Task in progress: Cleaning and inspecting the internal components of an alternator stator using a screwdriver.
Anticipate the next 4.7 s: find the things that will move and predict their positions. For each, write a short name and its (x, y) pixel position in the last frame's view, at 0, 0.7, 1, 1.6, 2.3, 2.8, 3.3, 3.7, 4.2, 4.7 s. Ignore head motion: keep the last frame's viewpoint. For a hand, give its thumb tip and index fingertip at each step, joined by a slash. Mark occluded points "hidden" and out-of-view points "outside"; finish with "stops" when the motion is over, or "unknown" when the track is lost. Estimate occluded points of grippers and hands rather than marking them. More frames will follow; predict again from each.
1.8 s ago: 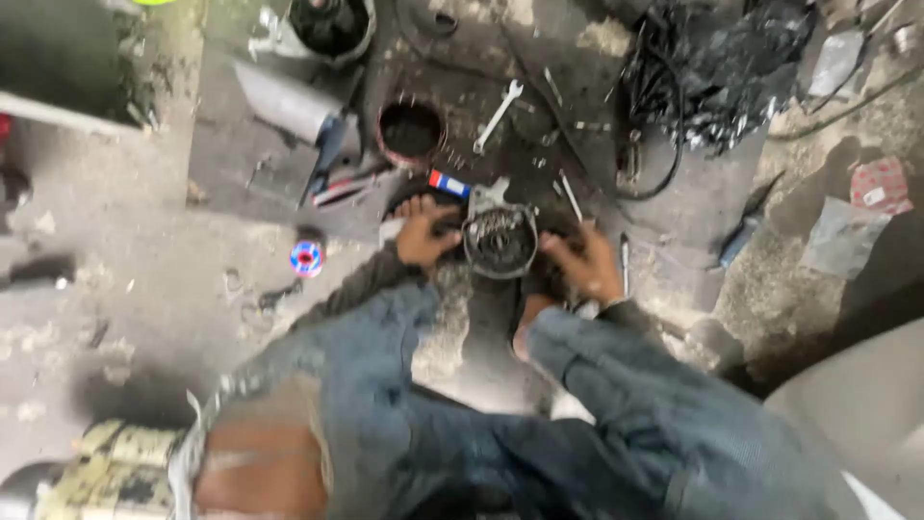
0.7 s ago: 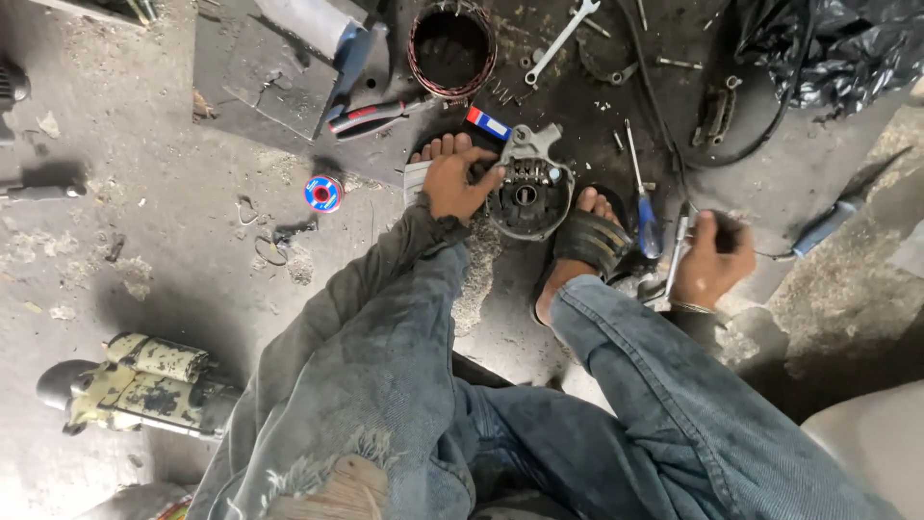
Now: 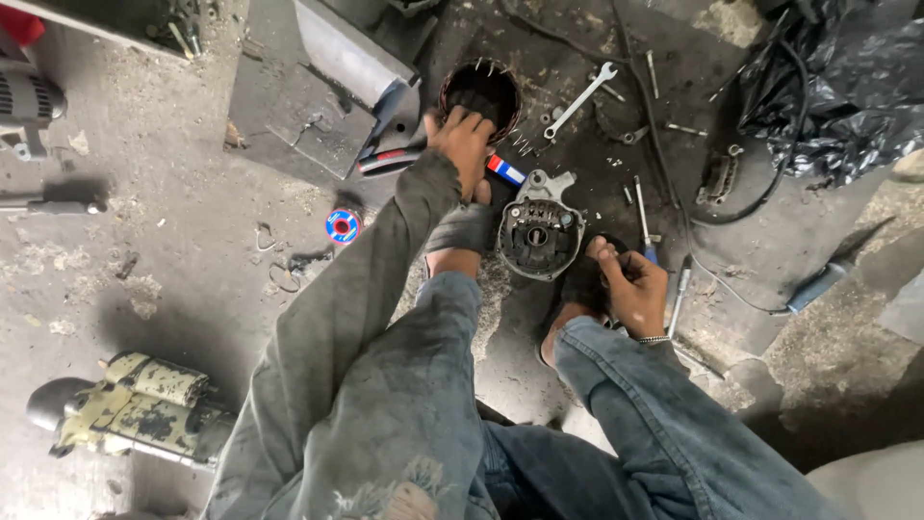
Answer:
copper-wound stator ring: (481, 98) (634, 230) (621, 263) (612, 264) (609, 262) (600, 261) (563, 248) (543, 249) stops
left hand: (488, 149)/(490, 132) (634, 299)/(634, 272) (618, 232)/(616, 206) (596, 220)/(583, 218) (581, 222)/(575, 225) (572, 224)/(560, 221) (546, 311)/(560, 199) (534, 296)/(533, 207) (528, 289)/(530, 204) (527, 287)/(529, 201)
right hand: (604, 253)/(608, 276) (641, 279)/(616, 231) (597, 317)/(612, 253) (575, 300)/(622, 230) (576, 296)/(620, 231) (563, 299)/(619, 235) (530, 290)/(599, 219) (537, 309)/(580, 215) (535, 292)/(578, 216) (537, 290)/(579, 222)

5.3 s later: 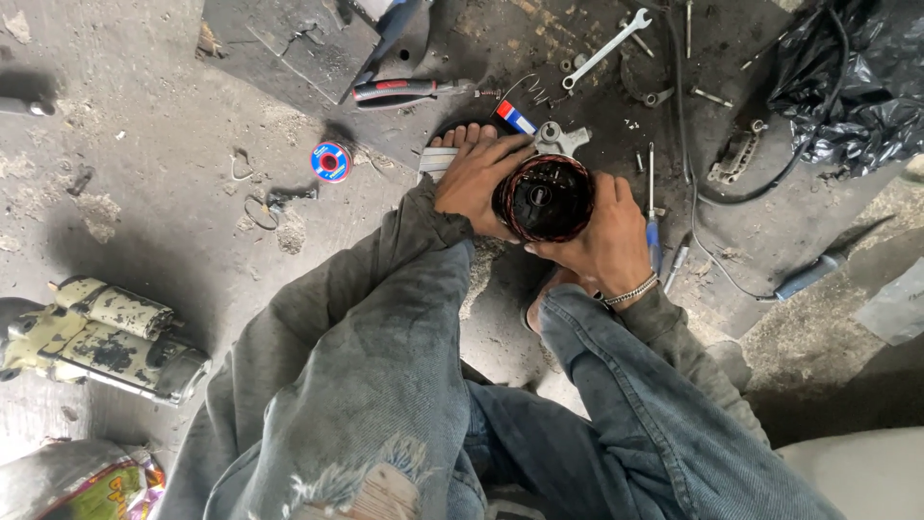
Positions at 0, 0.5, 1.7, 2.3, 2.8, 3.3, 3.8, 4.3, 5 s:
copper-wound stator ring: (546, 198) (545, 199) (548, 201) (560, 201) (580, 215) (566, 229) (555, 215) (550, 207) (547, 208)
silver alternator housing: (541, 183) (543, 185) (541, 185) (545, 183) (561, 198) (560, 202) (552, 197) (548, 189) (543, 190)
left hand: (522, 242)/(540, 147) (519, 244)/(536, 153) (529, 247)/(536, 150) (537, 257)/(553, 148) (547, 269)/(571, 152) (533, 284)/(559, 176) (533, 265)/(544, 165) (534, 261)/(546, 154) (526, 256)/(543, 165)
right hand: (535, 251)/(588, 177) (536, 249)/(585, 180) (538, 251)/(587, 184) (545, 255)/(600, 175) (661, 206)/(614, 159) (602, 202)/(584, 168) (585, 202)/(577, 165) (584, 185)/(581, 168) (584, 188)/(579, 169)

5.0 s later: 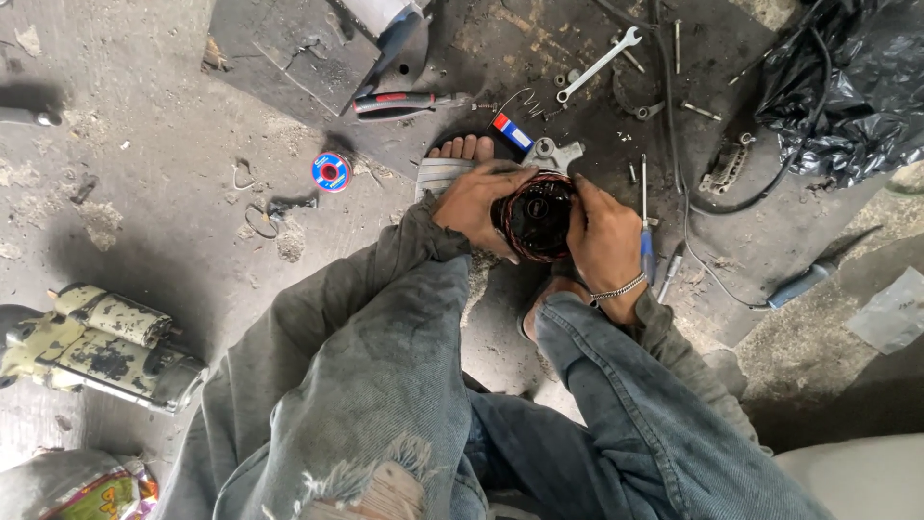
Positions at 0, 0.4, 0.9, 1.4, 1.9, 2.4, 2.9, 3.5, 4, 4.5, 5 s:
right hand: (577, 197)/(571, 178) (574, 195)/(571, 175) (574, 194)/(571, 177) (572, 192)/(573, 176) (571, 194)/(571, 177) (546, 203)/(566, 161) (559, 193)/(569, 159) (573, 194)/(573, 161) (546, 202)/(568, 159) (563, 190)/(574, 160) (553, 187)/(567, 160)

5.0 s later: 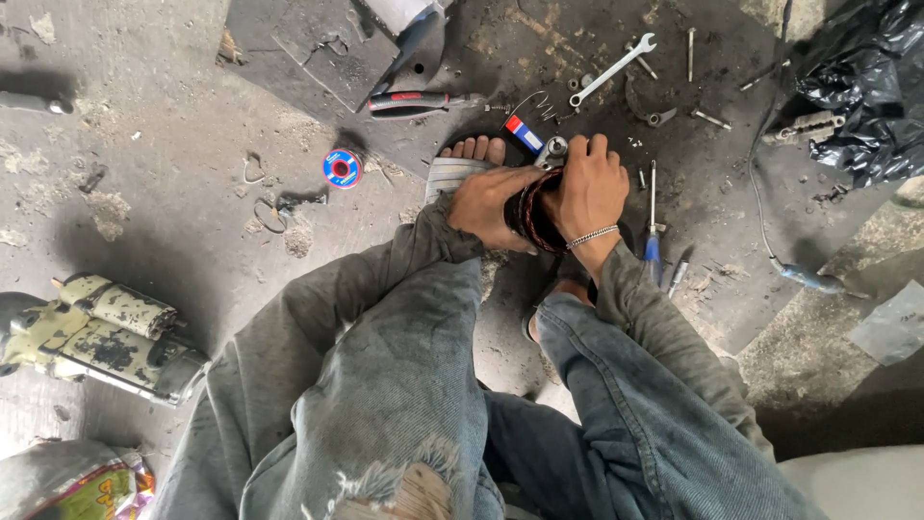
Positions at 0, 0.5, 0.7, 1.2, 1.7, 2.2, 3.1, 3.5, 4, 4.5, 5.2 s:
copper-wound stator ring: (550, 211) (545, 213) (544, 213) (541, 214) (544, 212) (544, 212) (880, 253) outside outside outside outside
silver alternator housing: (543, 194) (537, 194) (538, 194) (535, 196) (541, 193) (541, 192) outside outside outside outside outside
left hand: (540, 252)/(546, 173) (533, 244)/(538, 171) (534, 242)/(537, 172) (525, 245)/(534, 173) (525, 236)/(533, 165) (531, 251)/(532, 157) (858, 321)/outside unknown
right hand: (562, 187)/(578, 160) (568, 190)/(575, 164) (552, 193)/(571, 165) (567, 182)/(569, 162) (519, 258)/(575, 167) (518, 271)/(578, 161) outside outside unknown

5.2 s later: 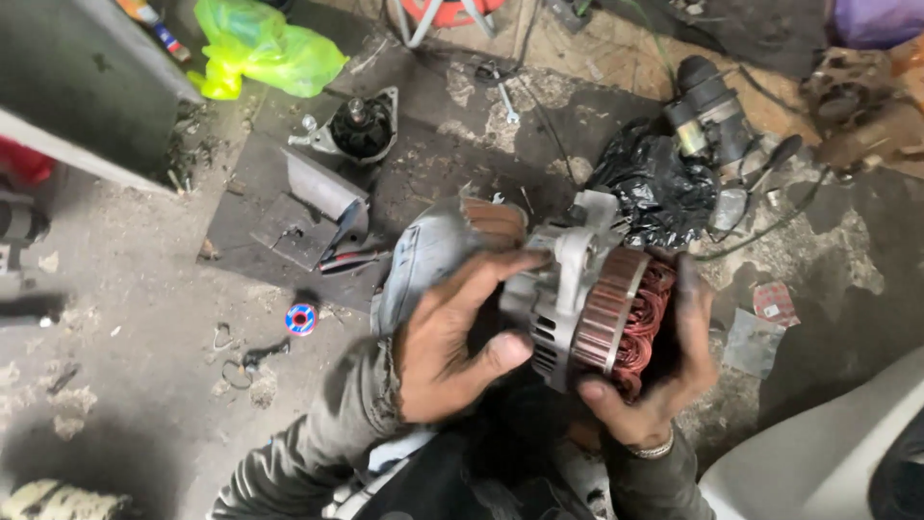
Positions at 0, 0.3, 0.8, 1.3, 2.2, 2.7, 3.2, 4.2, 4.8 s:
copper-wound stator ring: (624, 318) (607, 329) (603, 312) (608, 302) (598, 311) (604, 327) (651, 337) (613, 284) (614, 280)
silver alternator housing: (556, 293) (556, 290) (571, 241) (581, 229) (562, 240) (585, 271) (645, 270) (612, 259) (612, 255)
left hand: (522, 344)/(537, 259) (541, 301)/(549, 231) (547, 221)/(574, 176) (554, 211)/(580, 172) (567, 249)/(572, 175) (579, 286)/(582, 188) (653, 291)/(686, 179) (574, 201)/(624, 169) (604, 235)/(645, 167)
right hand: (593, 387)/(689, 269) (576, 388)/(666, 272) (556, 366)/(649, 254) (557, 360)/(656, 252) (524, 342)/(638, 247) (652, 337)/(680, 232) (679, 372)/(715, 245) (631, 322)/(694, 221) (624, 319)/(695, 221)

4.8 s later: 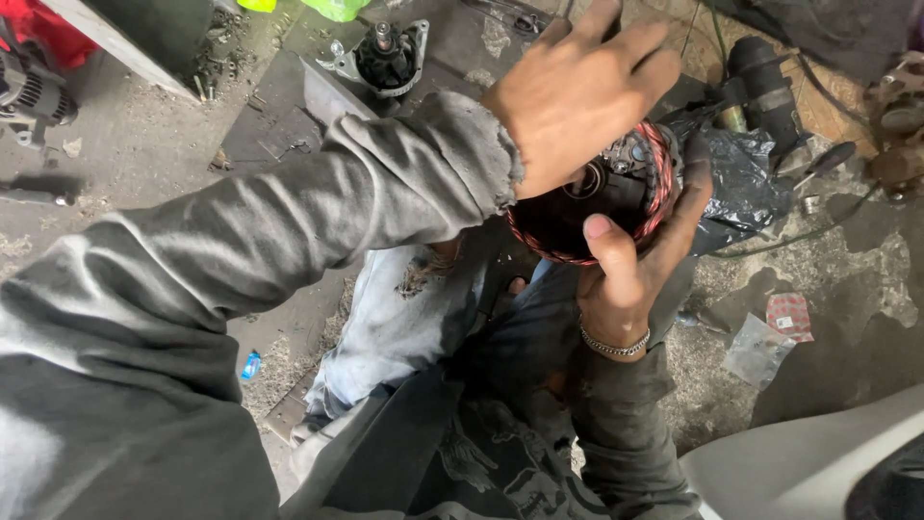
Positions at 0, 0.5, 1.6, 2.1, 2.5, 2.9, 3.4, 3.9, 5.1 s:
copper-wound stator ring: (595, 195) (625, 207) (533, 200) (511, 216) (507, 217) (513, 235) (520, 230) (514, 221) (516, 195)
silver alternator housing: (598, 166) (620, 144) (527, 160) (509, 156) (501, 140) (505, 146) (509, 148) (499, 140) (509, 136)
left hand: (597, 153)/(649, 72) (578, 266)/(623, 35) (501, 224)/(499, 127) (447, 232)/(483, 105) (438, 238)/(454, 92) (434, 247)/(428, 90) (431, 244)/(410, 87) (439, 239)/(414, 82) (488, 274)/(457, 75)
right hand: (593, 221)/(690, 132) (652, 247)/(655, 171) (577, 215)/(600, 149) (565, 265)/(613, 150) (573, 271)/(620, 146) (617, 248)/(629, 161) (641, 237)/(640, 181) (616, 250)/(637, 191) (594, 222)/(608, 151)

